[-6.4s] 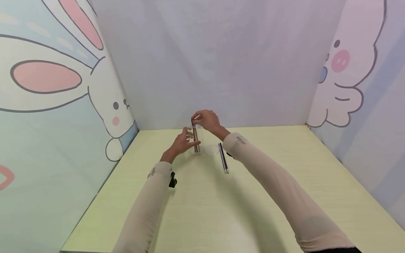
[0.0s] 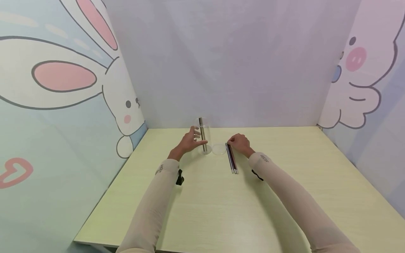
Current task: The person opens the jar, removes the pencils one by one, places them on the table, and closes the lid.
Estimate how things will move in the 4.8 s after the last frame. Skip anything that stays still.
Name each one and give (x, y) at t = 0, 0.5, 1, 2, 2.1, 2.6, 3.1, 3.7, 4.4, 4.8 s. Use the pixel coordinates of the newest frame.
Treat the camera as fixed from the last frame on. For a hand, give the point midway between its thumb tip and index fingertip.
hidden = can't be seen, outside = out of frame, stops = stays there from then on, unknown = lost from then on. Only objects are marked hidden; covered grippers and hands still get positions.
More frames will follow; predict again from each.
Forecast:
right hand: (229, 143) (229, 137) (221, 122) (201, 116) (200, 117) (200, 119) (199, 119) (199, 120) (198, 119) (200, 112)

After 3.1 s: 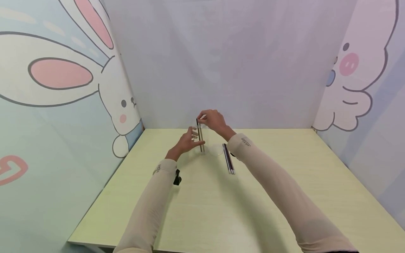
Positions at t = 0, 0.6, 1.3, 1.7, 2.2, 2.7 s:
gold pencil: (202, 136) (202, 136) (201, 135) (201, 130) (204, 118) (205, 106)
right hand: (197, 120) (197, 121) (196, 120) (198, 113) (202, 97) (205, 85)

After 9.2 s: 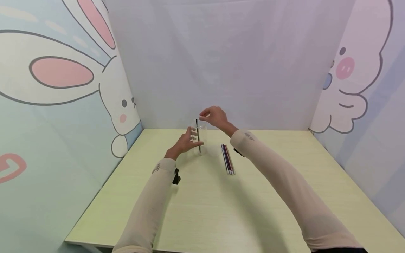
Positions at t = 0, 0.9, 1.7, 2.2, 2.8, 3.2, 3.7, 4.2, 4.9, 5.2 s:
black pencil: (198, 136) (200, 136) (199, 136) (200, 124) (203, 113) (206, 103) (213, 98) (225, 112) (234, 132) (235, 140)
right hand: (199, 116) (197, 121) (196, 120) (197, 107) (202, 93) (206, 81) (213, 76) (226, 90) (233, 114) (233, 123)

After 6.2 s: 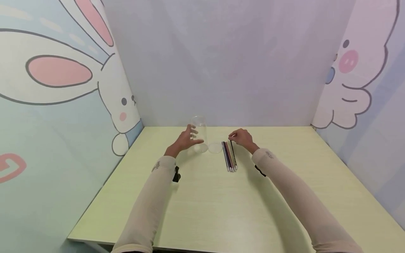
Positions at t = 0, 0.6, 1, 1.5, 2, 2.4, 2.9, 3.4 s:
clear round jar lid: (215, 148) (215, 148) (215, 148) (215, 148) (215, 148) (216, 147) (215, 145) (216, 119)
right hand: (230, 138) (228, 141) (228, 141) (229, 141) (220, 138) (213, 145) (212, 145) (214, 119)

